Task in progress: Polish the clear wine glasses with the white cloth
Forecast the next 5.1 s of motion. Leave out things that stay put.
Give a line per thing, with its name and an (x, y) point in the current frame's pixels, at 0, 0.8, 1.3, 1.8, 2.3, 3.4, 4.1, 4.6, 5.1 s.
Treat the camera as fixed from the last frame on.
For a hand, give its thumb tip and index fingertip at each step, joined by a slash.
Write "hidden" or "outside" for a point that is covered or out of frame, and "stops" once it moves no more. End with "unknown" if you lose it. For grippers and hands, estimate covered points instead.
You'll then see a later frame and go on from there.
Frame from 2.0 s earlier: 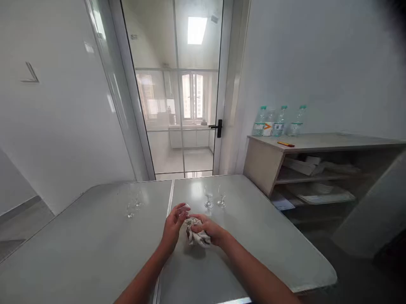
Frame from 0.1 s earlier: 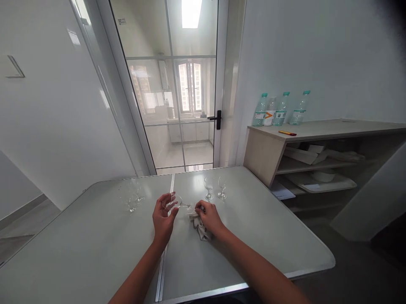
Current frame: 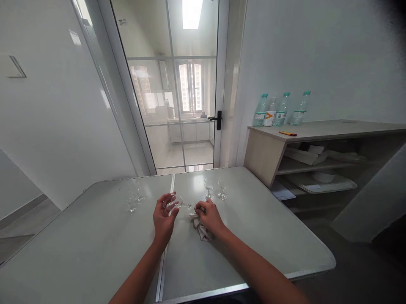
white cloth: (200, 227) (193, 214) (197, 222) (192, 216) hidden (201, 220) (198, 220) (196, 219) (190, 230)
clear wine glass: (176, 203) (178, 204) (187, 209) (184, 210) (190, 212) (193, 215) (189, 213) (180, 205) (185, 208)
left hand: (177, 207)/(169, 195) (181, 207)/(172, 196) (192, 217)/(184, 201) (187, 213)/(181, 198) (182, 212)/(186, 198) (195, 224)/(192, 206) (192, 221)/(188, 203) (184, 205)/(176, 195) (190, 208)/(183, 197)
right hand: (198, 210)/(195, 211) (202, 198)/(197, 202) (194, 208)/(195, 206) (194, 212)/(189, 203) unknown

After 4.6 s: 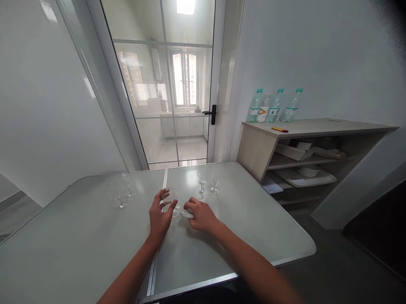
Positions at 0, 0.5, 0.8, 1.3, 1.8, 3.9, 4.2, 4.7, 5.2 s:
white cloth: (188, 214) (182, 224) (183, 223) (207, 206) (216, 206) (186, 217) (189, 200) (187, 220) (184, 213)
clear wine glass: (171, 201) (176, 204) (181, 201) (215, 193) (229, 188) (227, 191) stops
clear wine glass: (119, 194) (119, 194) (119, 194) (119, 194) (119, 194) (155, 199) (175, 205) (176, 217) (176, 213)
left hand: (175, 201)/(167, 190) (182, 204)/(175, 192) (185, 206)/(176, 188) (182, 204)/(177, 194) (180, 202)/(176, 199) (161, 198)/(158, 191) (176, 210)/(176, 201) (178, 223)/(180, 216) (180, 218)/(180, 211)
right hand: (192, 219)/(185, 212) (188, 233)/(177, 217) (189, 231)/(181, 215) (212, 208)/(212, 207) (220, 204)/(220, 202) (192, 195)/(187, 200) (197, 195)/(189, 197) (185, 230)/(175, 206) (184, 217)/(180, 198)

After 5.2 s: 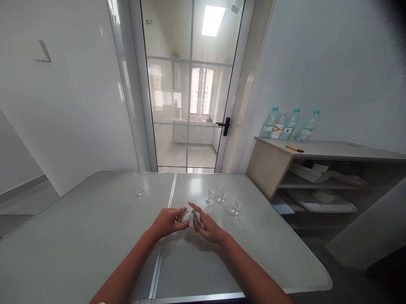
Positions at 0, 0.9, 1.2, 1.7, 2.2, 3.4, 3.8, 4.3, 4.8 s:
white cloth: (193, 219) (196, 216) (196, 215) (196, 217) (197, 217) (199, 220) (197, 215) (203, 207) (202, 203)
clear wine glass: (185, 218) (189, 216) (189, 216) (191, 217) (191, 216) (185, 228) (190, 217) (195, 212) (194, 206)
left hand: (188, 223)/(188, 216) (191, 218)/(189, 218) (193, 222)/(191, 213) (196, 224)/(192, 212) (196, 224)/(192, 210) (192, 210)/(187, 229) (193, 225)/(191, 210) (195, 214)/(195, 207) (188, 208)/(189, 220)
right hand: (193, 224)/(190, 203) (197, 220)/(191, 207) (196, 216)/(194, 200) (201, 207)/(196, 199) (201, 205)/(197, 199) (200, 217)/(196, 212) (200, 208)/(196, 199) (205, 208)/(202, 201) (203, 209)/(207, 191)

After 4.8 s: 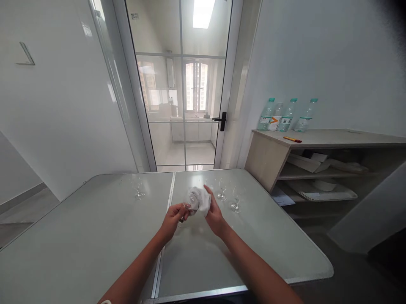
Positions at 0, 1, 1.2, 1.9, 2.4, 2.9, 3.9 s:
white cloth: (200, 200) (205, 207) (206, 204) (199, 202) (196, 216) (210, 230) (211, 205)
clear wine glass: (192, 203) (198, 214) (198, 211) (193, 205) (193, 217) (205, 220) (203, 205)
left hand: (187, 206)/(189, 217) (195, 214)/(190, 228) (195, 214)/(192, 227) (189, 204)/(191, 216) (190, 220)/(188, 225) (195, 220)/(193, 227) (196, 212)/(195, 222)
right hand: (202, 206)/(205, 188) (206, 217)/(201, 198) (205, 203)/(202, 200) (199, 204)/(200, 189) (195, 219)/(188, 212) (201, 210)/(197, 216) (210, 193)/(203, 194)

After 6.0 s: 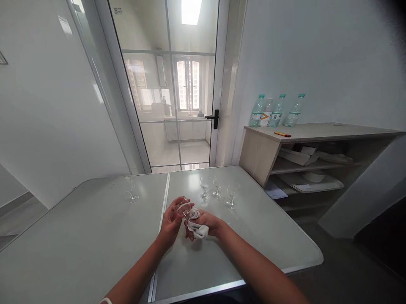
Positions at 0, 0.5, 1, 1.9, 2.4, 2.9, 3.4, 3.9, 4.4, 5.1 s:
white cloth: (197, 227) (192, 214) (191, 208) (194, 215) (190, 231) (195, 213) (193, 240) (196, 237) (206, 230) (192, 233)
clear wine glass: (185, 211) (179, 210) (172, 206) (189, 221) (187, 216) (180, 209) (179, 208) (196, 199) (212, 199) (214, 198)
left hand: (179, 215)/(182, 199) (179, 211)/(176, 197) (175, 214)/(168, 197) (191, 229)/(188, 209) (190, 223)/(185, 204) (186, 213)/(178, 198) (186, 208)/(177, 198) (182, 205)/(176, 198) (169, 200)/(168, 197) (135, 193)/(114, 190)
right hand: (190, 223)/(188, 229) (186, 213)/(184, 216) (196, 198)/(188, 202) (186, 214)/(189, 215) (189, 218)/(188, 216) (197, 215)/(192, 211) (193, 240)/(179, 227) (198, 228)/(194, 217) (209, 221)/(207, 218) (195, 227)/(185, 218)

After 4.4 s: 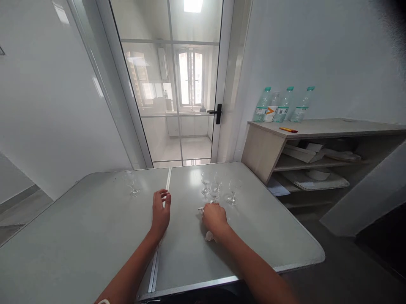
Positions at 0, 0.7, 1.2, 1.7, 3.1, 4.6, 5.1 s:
white cloth: (206, 225) (191, 228) (182, 215) (186, 211) (187, 209) (187, 210) (185, 216)
clear wine glass: (133, 183) (131, 183) (146, 183) (175, 207) (181, 213) (183, 212) (176, 223)
left hand: (169, 195)/(168, 192) (136, 187)/(115, 184) (153, 183)/(144, 176) (176, 211)/(175, 196) (181, 222)/(183, 205) (183, 220)/(182, 207) (177, 211)/(175, 231)
right hand: (209, 216)/(207, 213) (195, 222)/(186, 213) (185, 213)/(188, 208) (189, 202)/(185, 208) (193, 199)/(185, 191) (191, 204)/(186, 195) (191, 209)/(183, 205)

